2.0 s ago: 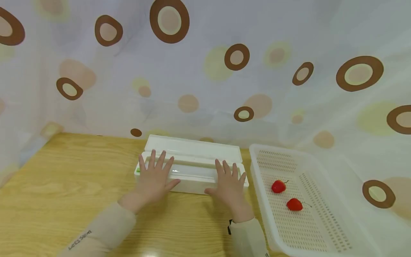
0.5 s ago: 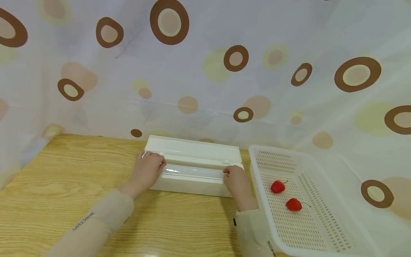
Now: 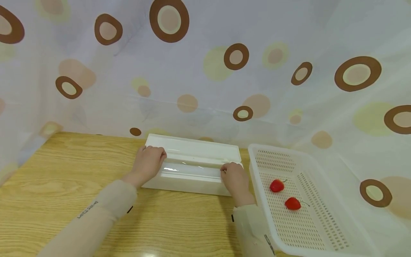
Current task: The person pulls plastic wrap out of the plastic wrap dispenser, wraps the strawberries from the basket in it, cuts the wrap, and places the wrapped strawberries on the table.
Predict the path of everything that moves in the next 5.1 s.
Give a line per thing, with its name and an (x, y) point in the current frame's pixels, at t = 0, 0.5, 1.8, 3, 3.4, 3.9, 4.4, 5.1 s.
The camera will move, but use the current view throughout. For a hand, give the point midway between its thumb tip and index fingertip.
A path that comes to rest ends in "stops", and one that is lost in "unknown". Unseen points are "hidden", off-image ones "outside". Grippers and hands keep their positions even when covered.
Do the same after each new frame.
clear plastic wrap: (193, 166) (194, 163) (197, 158) (198, 152) (198, 151) (198, 149) (198, 153) (197, 162)
left hand: (172, 156) (171, 154) (173, 141) (171, 130) (172, 127) (171, 124) (169, 132) (162, 154)
right hand: (225, 170) (228, 164) (234, 150) (239, 140) (240, 138) (241, 138) (247, 143) (249, 159)

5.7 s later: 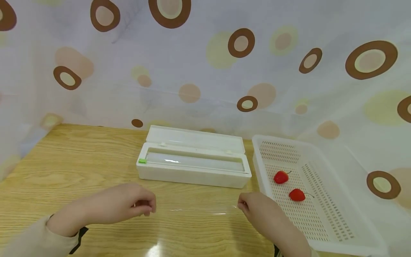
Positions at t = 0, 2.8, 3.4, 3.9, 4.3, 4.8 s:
clear plastic wrap: (196, 191) (192, 201) (193, 204) stops
left hand: (159, 208) (158, 234) (156, 235) stops
right hand: (243, 206) (232, 239) (237, 247) (251, 245) (293, 184) (293, 183)

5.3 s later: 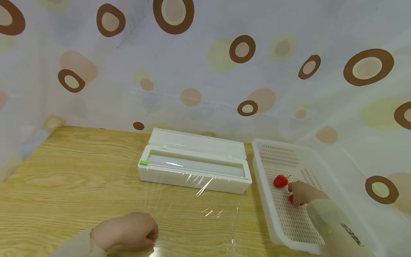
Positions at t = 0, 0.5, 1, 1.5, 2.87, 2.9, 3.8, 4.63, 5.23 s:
clear plastic wrap: (193, 208) (192, 208) (193, 209) (192, 209) (192, 202) (192, 202) (195, 196) (193, 195) (194, 193)
red strawberry: (294, 200) (292, 200) (292, 178) (262, 164) (184, 213) (184, 213) (185, 212) (187, 210) (190, 209)
left hand: (158, 239) (158, 240) (158, 240) (157, 240) (160, 235) (160, 235) (165, 200) (186, 228) (189, 216)
right hand: (293, 195) (293, 199) (293, 179) (261, 165) (189, 212) (189, 212) (190, 210) (193, 205) (194, 204)

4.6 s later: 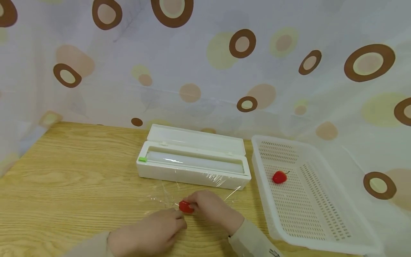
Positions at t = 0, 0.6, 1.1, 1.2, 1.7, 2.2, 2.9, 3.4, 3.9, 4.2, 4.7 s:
red strawberry: (186, 207) (189, 206) (189, 205) (189, 205) (190, 204) (191, 201) (191, 202) (191, 201) (191, 200) (192, 198) (192, 194)
left hand: (186, 224) (188, 213) (190, 203) (190, 201) (189, 199) (190, 200) (190, 199) (187, 197) (188, 197) (191, 196) (190, 192)
right hand: (192, 202) (193, 201) (195, 199) (196, 198) (216, 198) unknown

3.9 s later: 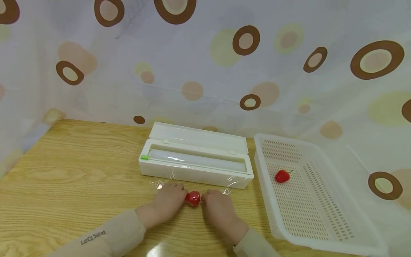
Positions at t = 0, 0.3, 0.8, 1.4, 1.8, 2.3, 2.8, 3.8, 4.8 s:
clear plastic wrap: (195, 188) (195, 186) (195, 185) (195, 182) (195, 181) (196, 180) (195, 178) (195, 181) (185, 184)
red strawberry: (193, 198) (194, 196) (194, 193) (194, 187) (195, 186) (196, 184) (195, 182) (194, 183) (191, 185)
left hand: (190, 195) (193, 195) (192, 191) (194, 184) (193, 183) (191, 178) (190, 175) unknown
right hand: (208, 200) (207, 198) (211, 196) (212, 187) (210, 185) (210, 183) (214, 183) (213, 183) (200, 175)

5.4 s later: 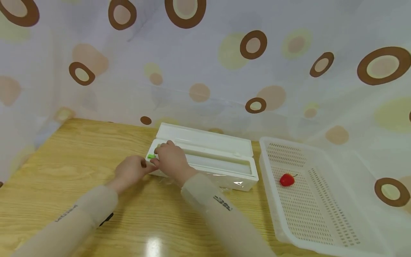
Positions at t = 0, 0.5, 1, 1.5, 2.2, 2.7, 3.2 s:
right hand: (162, 158) (164, 157) (170, 159) (184, 161) (208, 163) (228, 166) (238, 165)

